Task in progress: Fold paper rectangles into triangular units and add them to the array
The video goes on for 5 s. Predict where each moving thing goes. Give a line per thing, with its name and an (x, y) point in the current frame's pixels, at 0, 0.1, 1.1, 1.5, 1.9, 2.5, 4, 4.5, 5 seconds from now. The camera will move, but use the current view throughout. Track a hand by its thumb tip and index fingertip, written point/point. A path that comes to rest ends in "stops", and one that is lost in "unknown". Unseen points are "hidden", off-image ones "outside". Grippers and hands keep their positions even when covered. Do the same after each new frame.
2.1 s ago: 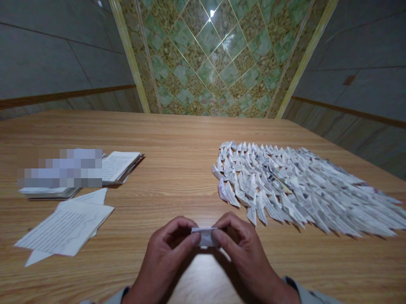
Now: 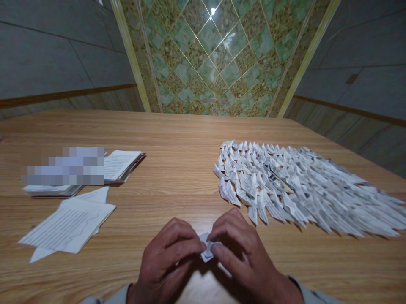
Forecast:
small folded white paper: (207, 247) (208, 247) (204, 245) (210, 243) (212, 247) (204, 240) (206, 235) (207, 243) (206, 249)
left hand: (204, 250)/(210, 253) (203, 252)/(212, 255) (205, 243)/(205, 248) (207, 243)/(206, 245) (206, 237)/(202, 245) (203, 234)/(203, 236) (201, 236)/(204, 246) (203, 248)/(204, 250) (200, 242)/(203, 253)
right hand: (212, 242)/(210, 250) (212, 242)/(215, 250) (208, 246)/(208, 250) (214, 234)/(216, 246) (216, 232)/(216, 242) (212, 235)/(216, 246) (210, 238)/(208, 243) (210, 255)/(210, 252) (205, 260)/(210, 255)

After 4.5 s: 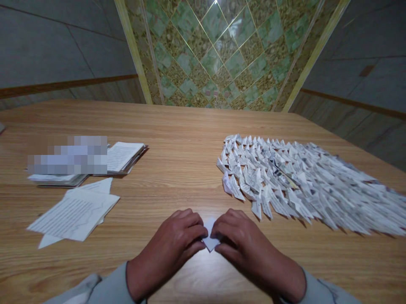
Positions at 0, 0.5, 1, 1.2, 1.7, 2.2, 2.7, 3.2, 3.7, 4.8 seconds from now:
left hand: (207, 240)/(207, 242) (203, 234)/(206, 245) (204, 244)/(206, 247) (208, 245)/(204, 250) (203, 239)/(201, 242) (197, 231)/(195, 238) (195, 230)/(193, 236) (200, 229)/(208, 232) (198, 226)/(199, 228) (207, 233)/(199, 233)
right hand: (214, 247)/(214, 244) (209, 252)/(214, 247) (212, 252)/(213, 247) (211, 252)/(214, 246) (212, 237)/(215, 239) (214, 230)/(217, 234) (212, 228)/(217, 229) (218, 231)/(217, 234) (218, 234)/(219, 237) (213, 233)/(209, 222)

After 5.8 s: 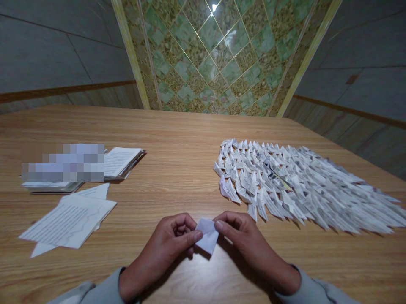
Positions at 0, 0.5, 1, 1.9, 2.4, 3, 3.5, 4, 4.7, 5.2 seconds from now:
small folded white paper: (207, 236) (211, 230) (215, 228) (214, 227) (208, 233) (205, 228) stops
left hand: (205, 233)/(198, 240) (206, 230)/(200, 239) (212, 235)/(205, 245) (198, 229)/(200, 208) (199, 233)/(200, 243) (198, 234)/(196, 241) (198, 228)/(195, 234) (196, 229)/(193, 232) (199, 232)/(202, 234) (203, 232)/(205, 233)
right hand: (213, 222)/(212, 233) (219, 217)/(222, 229) (208, 231)/(215, 238) (222, 231)/(221, 232) (215, 228)/(215, 235) (212, 232)/(214, 237) (213, 227)/(214, 232) (213, 226)/(215, 229) (205, 232)/(209, 232) (204, 228)/(210, 234)

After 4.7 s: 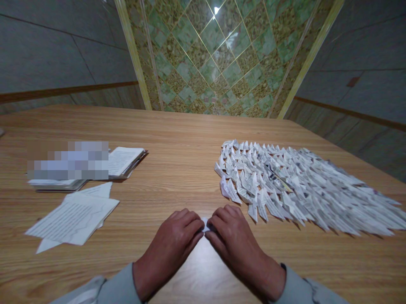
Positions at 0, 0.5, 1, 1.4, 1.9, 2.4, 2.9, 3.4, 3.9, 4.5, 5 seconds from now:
small folded white paper: (206, 225) (206, 227) (206, 234) (206, 230) (207, 236) (207, 235) (205, 232) (203, 226) (211, 220) (208, 232) (208, 225)
left hand: (200, 231)/(203, 234) (204, 231)/(206, 232) (205, 230)/(203, 240) (200, 225)/(200, 235) (204, 229)/(202, 239) (204, 228)/(202, 238) (199, 221)/(195, 234) (199, 221)/(197, 232) (203, 230)/(204, 236) (209, 239)/(207, 236) (208, 233)/(206, 233)
right hand: (206, 232)/(210, 232) (206, 227)/(211, 233) (204, 233)/(213, 239) (211, 227)/(217, 236) (209, 232)/(216, 243) (208, 232)/(212, 243) (213, 226)/(215, 242) (211, 228)/(209, 245) (215, 222)/(213, 229) (209, 227)/(202, 231) (206, 231)/(206, 238)

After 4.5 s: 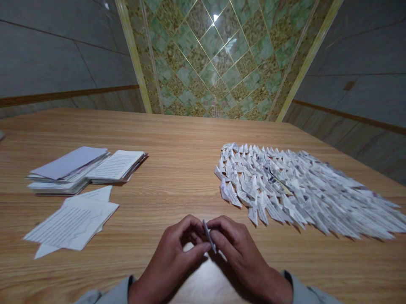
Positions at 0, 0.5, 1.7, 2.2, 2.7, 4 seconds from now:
small folded white paper: (209, 236) (208, 229) (206, 231) (205, 235) (203, 234) (205, 243)
left hand: (210, 243)/(208, 240) (208, 237)/(206, 237) (205, 239)/(207, 235) (202, 239)/(207, 233) (204, 228)/(201, 227) (208, 236)/(208, 250)
right hand: (210, 231)/(202, 235) (206, 235)/(206, 242) (205, 235)/(196, 241) (213, 237)/(207, 234) (211, 238)/(204, 244) (208, 235)/(209, 243)

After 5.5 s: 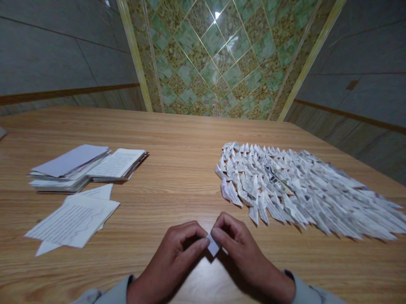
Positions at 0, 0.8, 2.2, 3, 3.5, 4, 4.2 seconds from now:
small folded white paper: (213, 244) (207, 241) (206, 244) (209, 235) (207, 238) (207, 245) (207, 244)
left hand: (212, 238)/(212, 256) (210, 233)/(208, 245) (208, 236)/(205, 250) (207, 234)/(206, 237) (206, 234)/(207, 244) (206, 235)/(206, 252) (206, 235)/(206, 252)
right hand: (210, 228)/(217, 241) (209, 231)/(212, 245) (206, 235)/(208, 242) (210, 232)/(213, 241) (207, 233)/(208, 242) (208, 236)/(209, 250) (210, 233)/(210, 250)

